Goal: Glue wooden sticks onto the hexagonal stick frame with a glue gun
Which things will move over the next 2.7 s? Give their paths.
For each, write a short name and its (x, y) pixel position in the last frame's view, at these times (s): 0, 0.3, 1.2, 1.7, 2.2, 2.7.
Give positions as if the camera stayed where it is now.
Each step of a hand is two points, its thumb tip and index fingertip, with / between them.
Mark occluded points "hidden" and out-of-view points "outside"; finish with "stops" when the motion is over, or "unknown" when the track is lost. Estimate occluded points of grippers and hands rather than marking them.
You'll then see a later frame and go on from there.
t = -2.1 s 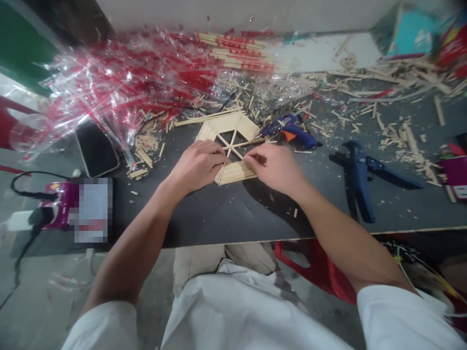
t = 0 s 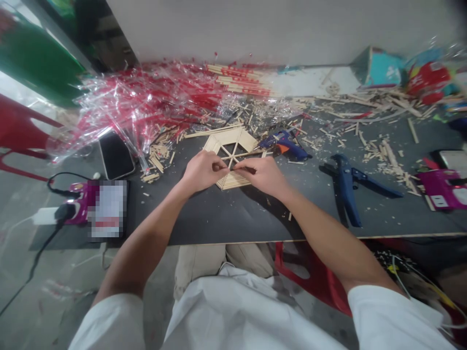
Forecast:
left hand: (226, 170)/(226, 173) (223, 170)/(225, 174) (223, 171)/(225, 176) (223, 170)/(225, 175) (218, 157)/(221, 165) (203, 153)/(213, 151)
right hand: (236, 170)/(231, 172) (237, 171)/(231, 172) (237, 171)/(232, 172) (240, 163)/(238, 167) (253, 154)/(256, 166) (263, 149)/(260, 157)

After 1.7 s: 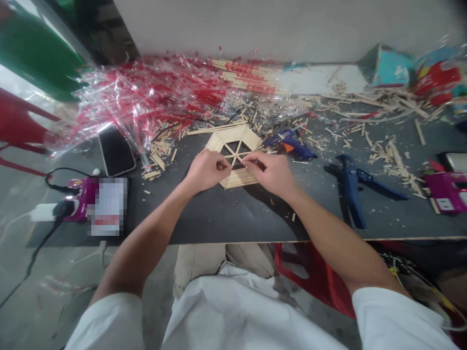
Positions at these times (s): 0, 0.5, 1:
left hand: (226, 168)/(228, 174) (221, 155)/(224, 163) (205, 150)/(216, 149)
right hand: (244, 162)/(242, 165) (258, 152)/(260, 165) (269, 147)/(265, 155)

